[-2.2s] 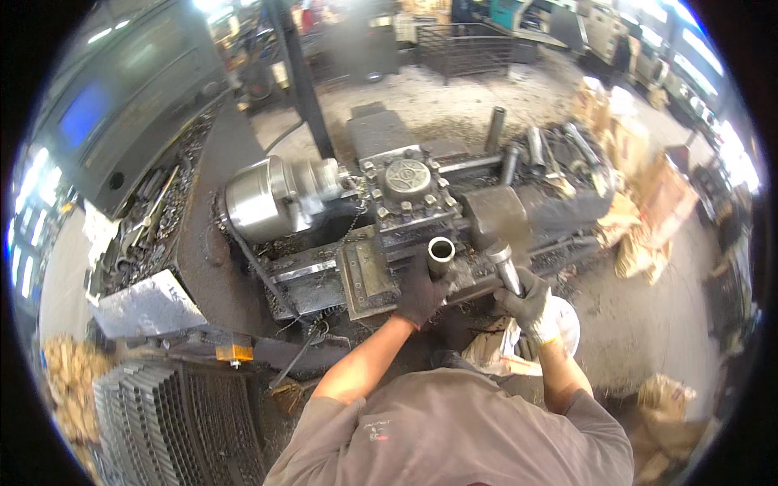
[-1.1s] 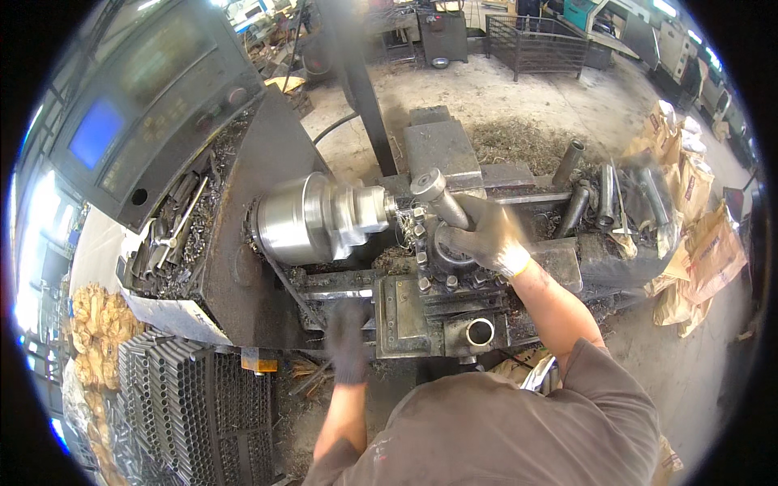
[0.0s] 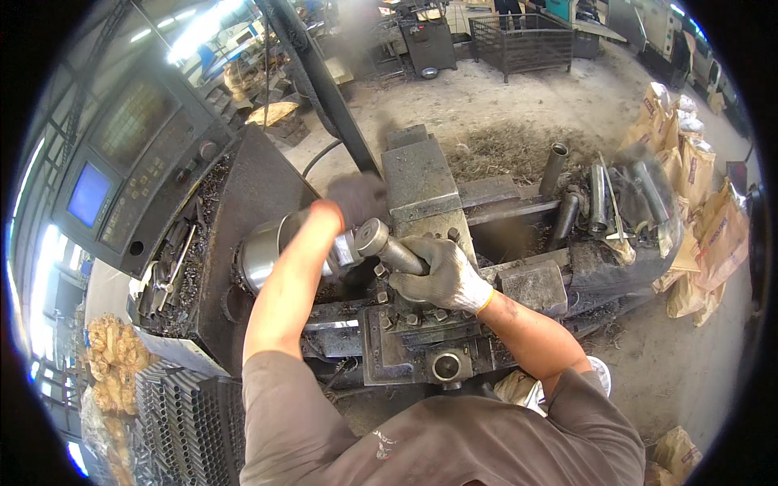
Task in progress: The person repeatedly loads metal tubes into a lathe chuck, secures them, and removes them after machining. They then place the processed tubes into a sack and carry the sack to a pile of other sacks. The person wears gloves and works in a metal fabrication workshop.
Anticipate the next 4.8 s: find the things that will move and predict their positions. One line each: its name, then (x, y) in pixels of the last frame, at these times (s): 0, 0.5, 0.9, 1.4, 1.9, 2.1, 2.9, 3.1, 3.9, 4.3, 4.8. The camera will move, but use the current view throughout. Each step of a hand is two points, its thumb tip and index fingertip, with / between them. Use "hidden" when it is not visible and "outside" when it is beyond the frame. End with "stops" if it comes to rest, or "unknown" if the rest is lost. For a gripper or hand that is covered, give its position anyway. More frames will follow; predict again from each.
hollow steel tube: (446, 368) (446, 368) (446, 368) (446, 368) (446, 368) (446, 368) (446, 368) (446, 368) (446, 368) (382, 255) (391, 237)
steel plug tool with round head: (393, 252) (418, 188) (395, 238) (395, 241) (442, 226) (541, 226) hidden hidden (568, 254) stops
hollow steel tube: (368, 240) (368, 240) (368, 240) (368, 240) (368, 240) (368, 240) (391, 237) (395, 236) hidden hidden hidden
left hand: (378, 203)/(375, 198) (371, 246)/(375, 232) (369, 244)/(365, 233) (369, 239)/(365, 234) (372, 243)/(367, 235) (371, 245)/(366, 231) (378, 253)/(367, 218) (378, 251)/(368, 218) (321, 199)/(306, 186) (325, 332)/(319, 318) (262, 399)/(267, 388)
right hand: (395, 279)/(390, 252) (421, 224)/(415, 200) (419, 238)/(413, 232) (406, 252)/(400, 238) (451, 232)/(453, 230) (549, 224)/(551, 220) (396, 245)/(401, 247) (418, 240)/(414, 233) (483, 380)/(487, 347) (438, 259)/(422, 235) (424, 242)/(426, 231)

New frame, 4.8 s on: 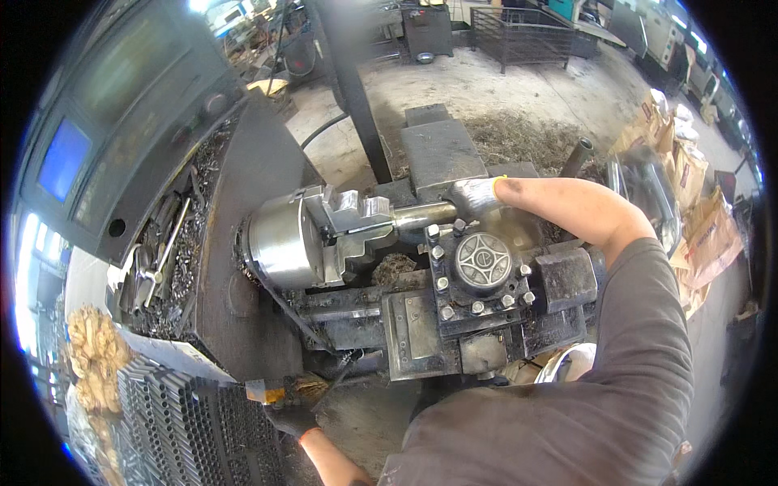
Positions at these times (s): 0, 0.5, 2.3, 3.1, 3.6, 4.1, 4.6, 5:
hollow steel tube: (419, 217) (367, 226) hidden hidden hidden hidden hidden hidden
paper sack filled with tubes: (564, 364) (564, 364) (571, 380) (581, 376) (576, 381) (567, 376) (572, 378) (577, 373)
metal ring sack stand: hidden hidden hidden (567, 402) (582, 350) (696, 395) (616, 451) (550, 483)
left hand: (265, 401)/(269, 387) (272, 399)/(265, 396) (535, 333)/(527, 339) (553, 344)/(543, 346) (529, 385)/(527, 378) (511, 367)/(510, 371) (525, 369)/(508, 361) (532, 370)/(517, 373)
right hand: (453, 225)/(453, 213) (410, 205)/(396, 174) (565, 416)/(558, 413) (542, 366)/(542, 367) (580, 382)/(573, 382) unknown

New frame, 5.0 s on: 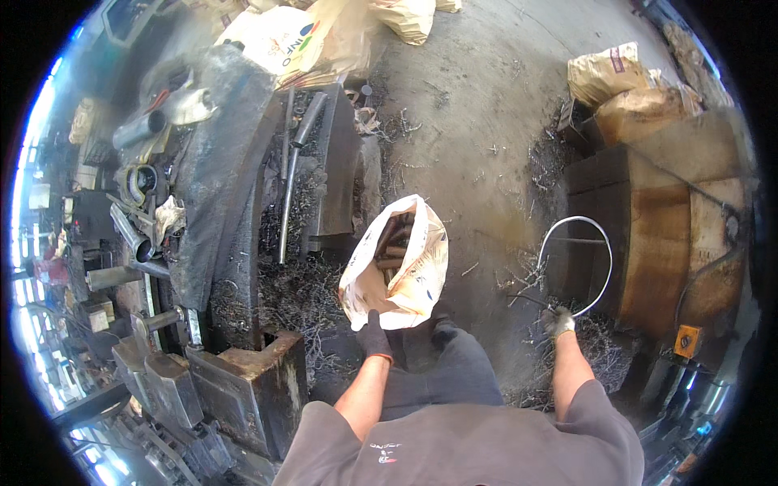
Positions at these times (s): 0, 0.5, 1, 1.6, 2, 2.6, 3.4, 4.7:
paper sack filled with tubes: (394, 265) (397, 272) (408, 252) (442, 155) (506, 11) outside outside outside
left hand: (373, 310)/(377, 319) (377, 316)/(354, 316) (357, 274)/(372, 275) (413, 178)/(397, 170) (475, 12)/(463, 6) outside outside outside
right hand: (557, 307)/(552, 306) (413, 219)/(424, 203) (440, 241)/(434, 245) (489, 179)/(496, 175) (564, 49)/(566, 53) (573, 0)/(573, 2) outside outside

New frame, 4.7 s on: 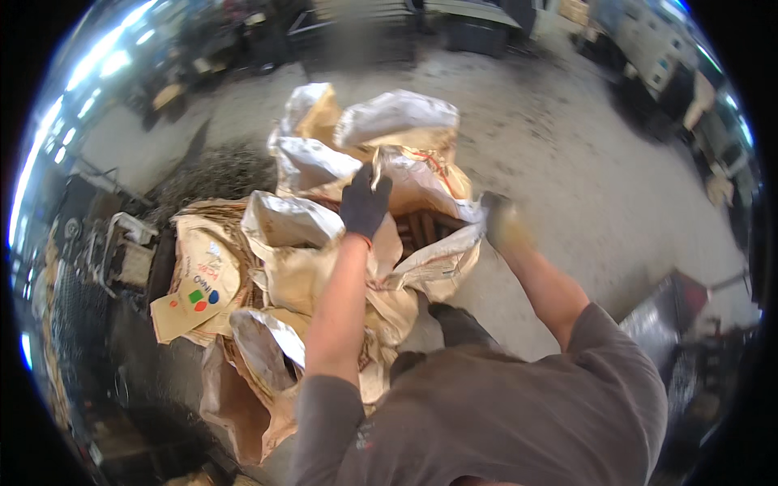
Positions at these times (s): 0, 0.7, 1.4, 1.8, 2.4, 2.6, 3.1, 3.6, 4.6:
paper sack filled with tubes: (425, 228) (401, 219) (401, 219) (401, 219) (401, 219) (401, 219) hidden hidden hidden
empty printed paper sack: (201, 289) (201, 289) (201, 289) (201, 289) (201, 289) (195, 282) (155, 341) (103, 359) (101, 351)
left hand: (388, 177)/(375, 168) (473, 477)/(475, 476) outside outside outside (200, 479)/(202, 476) (131, 390)/(138, 388) (80, 358)/(83, 355) (82, 346)/(88, 349)
right hand: (484, 205)/(480, 212) (451, 168)/(456, 167) (356, 435)/(358, 428) (290, 453)/(295, 449) (161, 366)/(167, 360) (161, 331)/(165, 324) (127, 369)/(130, 365) (87, 367)/(88, 367) (81, 336)/(82, 336)

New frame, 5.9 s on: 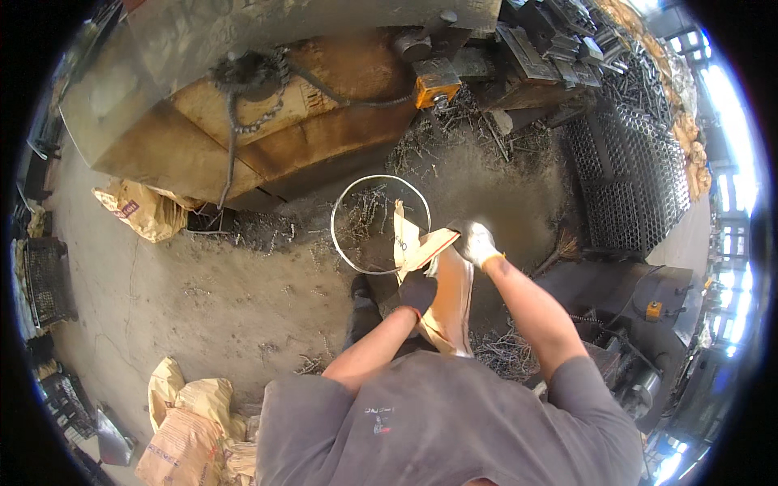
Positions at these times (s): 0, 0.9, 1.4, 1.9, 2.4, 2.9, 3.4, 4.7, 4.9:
empty printed paper sack: (435, 279) (383, 221) (384, 241) (382, 235) (388, 238) (383, 241) (382, 232) stops
left hand: (431, 277)/(426, 273) (332, 229)/(332, 229) (332, 249)/(326, 250) (341, 216)/(333, 209) (341, 215)/(324, 217) (367, 282)/(359, 288) (365, 279)/(363, 271) (345, 258)/(351, 247) (355, 284)/(360, 274)
right hand: (451, 238)/(447, 229) (373, 176)/(380, 169) (368, 189)/(377, 184) (372, 246)/(359, 237) (443, 277)/(432, 273) (431, 276)/(430, 279) (425, 272)/(422, 271) (407, 203)/(412, 201) (438, 194)/(442, 197)

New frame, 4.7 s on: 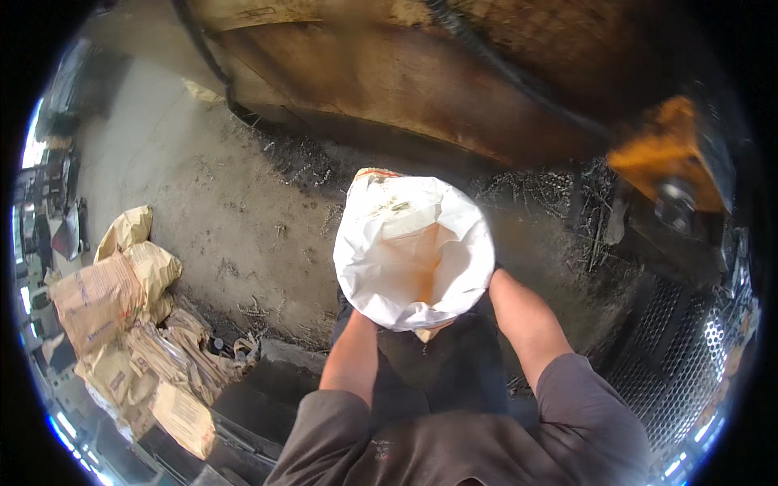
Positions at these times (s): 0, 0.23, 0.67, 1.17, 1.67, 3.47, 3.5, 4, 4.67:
metal ring sack stand: hidden hidden (398, 239) (365, 310) (341, 404) hidden hidden hidden hidden
empty printed paper sack: (413, 252) (405, 249) (399, 242) (366, 311) (354, 396) hidden hidden hidden hidden
left hand: (344, 254)/(363, 244) (331, 293)/(348, 282) (395, 283)/(375, 303) (362, 361)/(352, 354) (382, 429)/(371, 429) unknown
right hand: (461, 242)/(467, 243) (501, 260)/(502, 265) (530, 298)/(527, 296) (575, 346)/(574, 341) (573, 344)/(574, 335) unknown

